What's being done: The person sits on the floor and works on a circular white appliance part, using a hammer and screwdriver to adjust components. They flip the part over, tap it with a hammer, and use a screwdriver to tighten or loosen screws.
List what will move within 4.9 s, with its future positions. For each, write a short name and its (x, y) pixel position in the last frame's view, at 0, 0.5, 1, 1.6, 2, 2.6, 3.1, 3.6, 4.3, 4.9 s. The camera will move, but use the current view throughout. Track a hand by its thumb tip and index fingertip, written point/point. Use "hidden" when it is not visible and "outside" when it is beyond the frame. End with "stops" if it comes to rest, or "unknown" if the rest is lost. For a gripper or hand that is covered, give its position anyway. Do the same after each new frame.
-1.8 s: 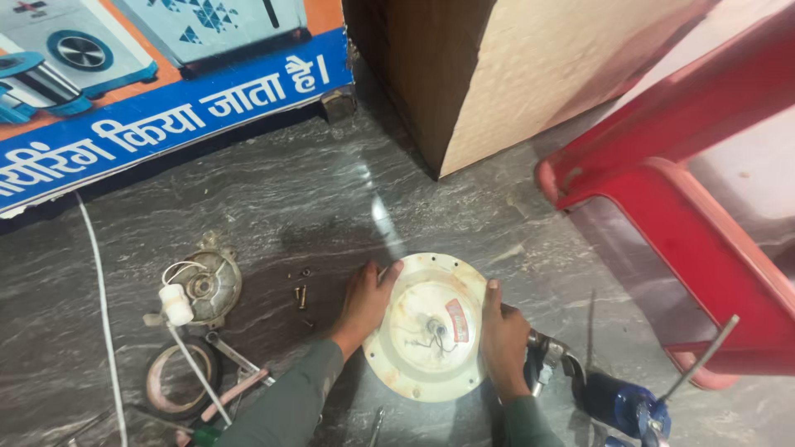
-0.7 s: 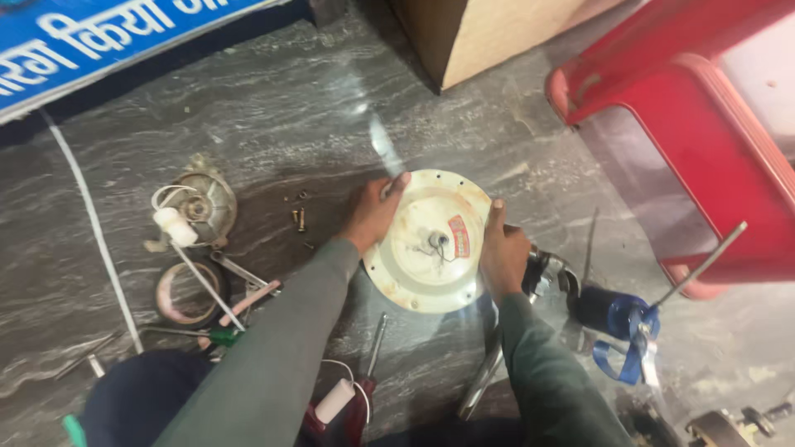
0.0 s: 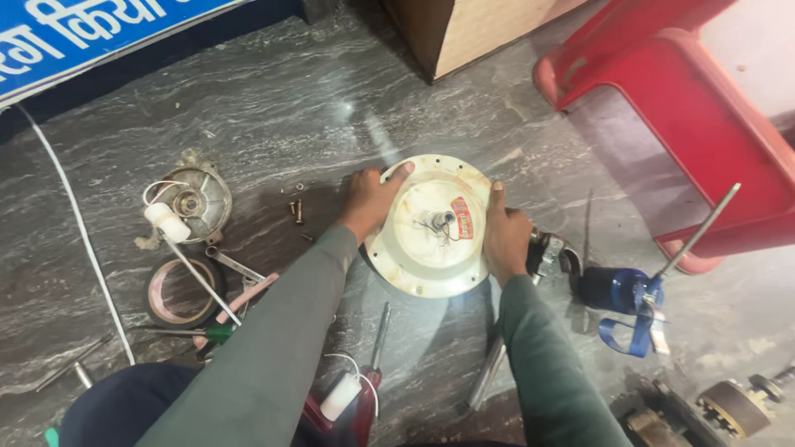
round cream fan motor housing: (434, 225) (430, 224) (435, 228) (438, 213) (434, 216) (436, 218) (435, 222) (450, 215) (458, 238) (452, 239)
left hand: (414, 164)/(396, 171) (405, 166)/(381, 184) (406, 167)/(383, 187) (413, 151)/(393, 163) (410, 152)/(389, 164) (413, 158)/(392, 179) (409, 164)/(401, 169) (402, 163)/(397, 162) (380, 192)/(413, 178) (388, 182)/(424, 173)
right hand: (495, 184)/(488, 220) (493, 179)/(491, 218) (500, 182)/(498, 222) (503, 172)/(500, 205) (496, 172)/(494, 204) (497, 174)/(492, 208) (501, 180)/(498, 205) (522, 202)/(519, 208) (489, 268)/(532, 229) (483, 277)/(515, 242)

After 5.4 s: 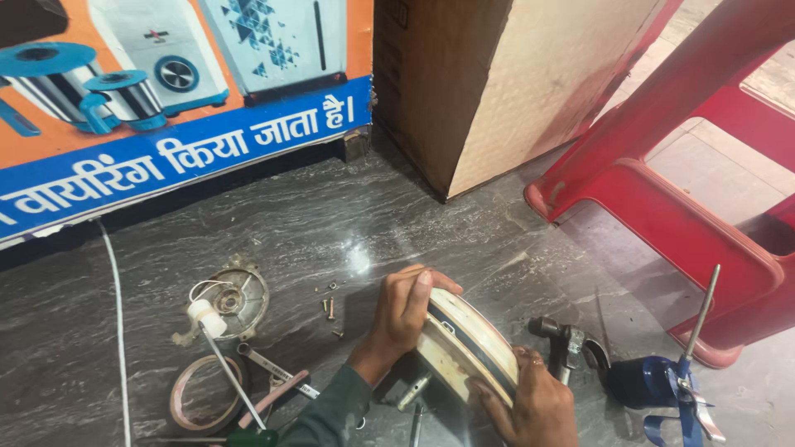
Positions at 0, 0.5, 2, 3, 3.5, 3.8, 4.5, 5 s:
round cream fan motor housing: (463, 346) (464, 332) (459, 332) (460, 328) (458, 329) (461, 331) (456, 331) (452, 334)
steel claw hammer: (564, 370) (564, 370) (564, 370) (572, 386) (528, 399) (539, 402) (530, 410) (504, 408)
left hand: (424, 272)/(453, 287) (443, 248)/(466, 274) (458, 280)/(444, 260) (479, 287)/(440, 264) (479, 283)/(441, 259) (479, 284)/(445, 266) (474, 288)/(443, 273) (470, 290)/(435, 276)
right hand: (484, 386)/(522, 346) (484, 363)/(521, 324) (501, 387)/(533, 358) (528, 395)/(535, 396) (498, 406)/(507, 395) (502, 415)/(513, 411) (497, 427)/(510, 408) (490, 424)/(499, 414)

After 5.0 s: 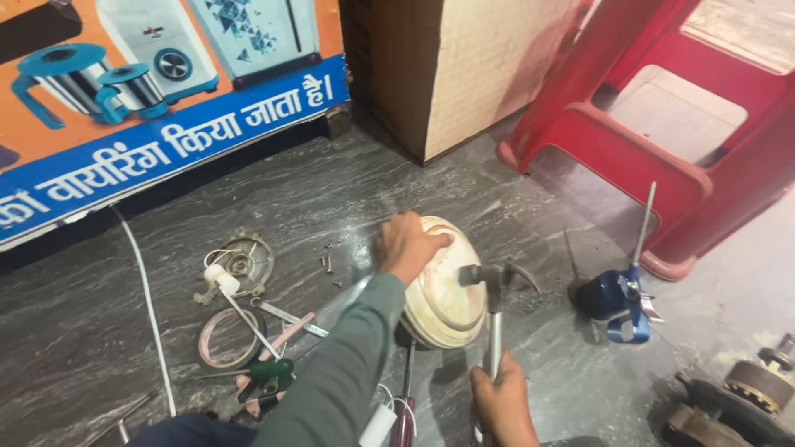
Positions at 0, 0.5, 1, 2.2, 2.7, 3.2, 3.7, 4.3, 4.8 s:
round cream fan motor housing: (442, 283) (442, 283) (441, 285) (439, 283) (438, 282) (437, 285) (438, 280) (428, 276) (428, 268)
steel claw hammer: (494, 343) (532, 333) (533, 328) (509, 341) (512, 331) (483, 332) (521, 328) (543, 333) (543, 333)
left hand: (454, 241)/(422, 234) (453, 239)/(424, 231) (453, 241)/(422, 234) (450, 238)/(422, 234) (447, 237)/(422, 232) (444, 236)/(417, 232) (443, 232)/(420, 224) (432, 212)/(413, 211) (347, 206)/(393, 223)
right hand: (485, 361)/(492, 352) (502, 351)/(512, 346) (504, 352)/(515, 350) (488, 362)/(495, 360) (486, 347)/(495, 340) (471, 349)/(477, 335) (500, 350)/(509, 348) (484, 339)/(508, 285) (476, 303)/(479, 258)

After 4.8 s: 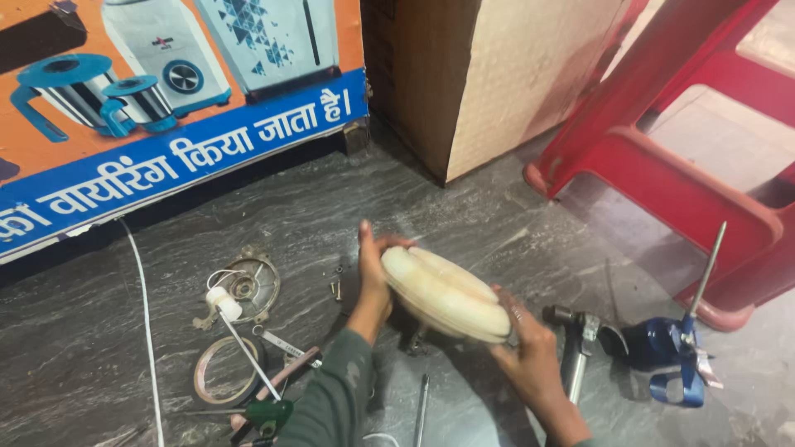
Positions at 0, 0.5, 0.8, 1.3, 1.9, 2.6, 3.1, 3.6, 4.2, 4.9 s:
round cream fan motor housing: (445, 296) (452, 337) (453, 335) (454, 327) (445, 331) (446, 326) (447, 291) stops
left hand: (361, 225)/(408, 244) (418, 264)/(404, 277) (420, 266)/(399, 288) (415, 276)/(417, 279) (409, 273)/(411, 279) (446, 281)/(407, 267) (456, 244)/(415, 236) (466, 241)/(424, 231) stops
right hand: (495, 338)/(501, 288) (505, 311)/(495, 316) (509, 310)/(515, 311) (531, 352)/(523, 330) (516, 349)/(524, 311) (522, 355)/(520, 347) (500, 347)/(493, 334) (497, 332)/(495, 319) (491, 348)/(481, 336) (481, 338)/(493, 343)

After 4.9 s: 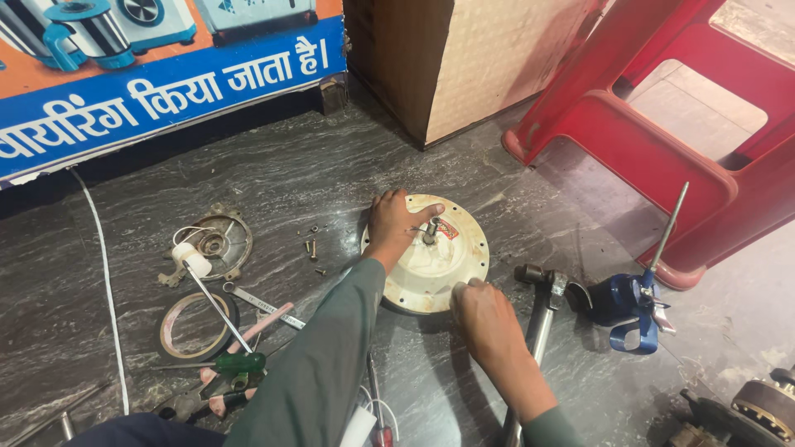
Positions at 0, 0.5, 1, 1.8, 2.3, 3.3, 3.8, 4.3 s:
left hand: (444, 209)/(406, 199) (443, 210)/(405, 198) (446, 210)/(406, 198) (444, 209)/(404, 197) (441, 206)/(401, 194) (390, 207)/(376, 200) (404, 223)/(369, 204) (405, 223)/(368, 203)
right hand: (455, 300)/(466, 305) (455, 298)/(470, 303) (464, 313)/(461, 308) (455, 301)/(460, 299) (444, 295)/(459, 297) (483, 291)/(492, 273) (466, 298)/(475, 262) (469, 305)/(471, 296)

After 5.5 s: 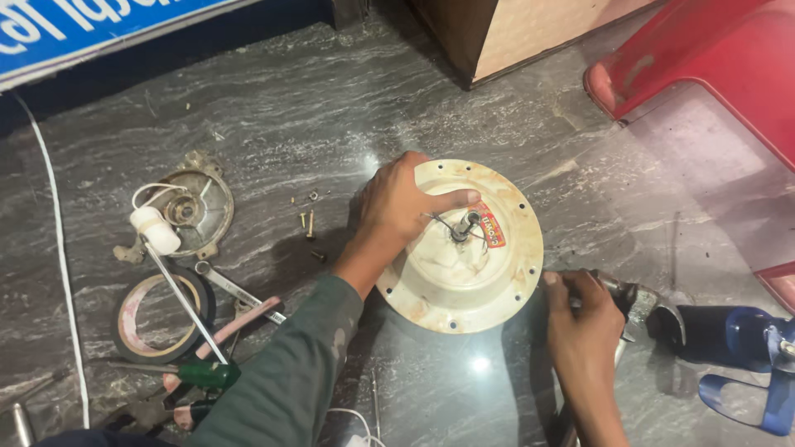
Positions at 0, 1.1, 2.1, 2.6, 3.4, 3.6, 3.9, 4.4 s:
round cream fan motor housing: (455, 246) (476, 231) (459, 247) stops
long red-handled screwdriver: (378, 425) (378, 425) (348, 358) (324, 291) (361, 302) stops
black tape roll: (164, 315) (164, 315) (207, 273) (226, 255) (244, 214) stops
white capacitor with wires: (155, 231) (155, 231) (154, 222) (158, 196) stops
steel T-handle wrench: (25, 426) (25, 426) (25, 426) (25, 426) (25, 426) (25, 426) (90, 378) (97, 312)
left hand: (480, 202)/(433, 174) (489, 184)/(431, 158) (265, 234)/(232, 190) (301, 256)/(287, 171) (129, 407)/(140, 349) outside/(189, 398) outside/(191, 433) (116, 416)/(110, 382)
right hand: (551, 282)/(554, 279) (511, 304)/(525, 285) (330, 326)/(336, 306) (329, 308)/(327, 264) (264, 339)/(206, 316) (270, 409)/(218, 386) (252, 417)/(217, 387) (261, 400)/(212, 350)

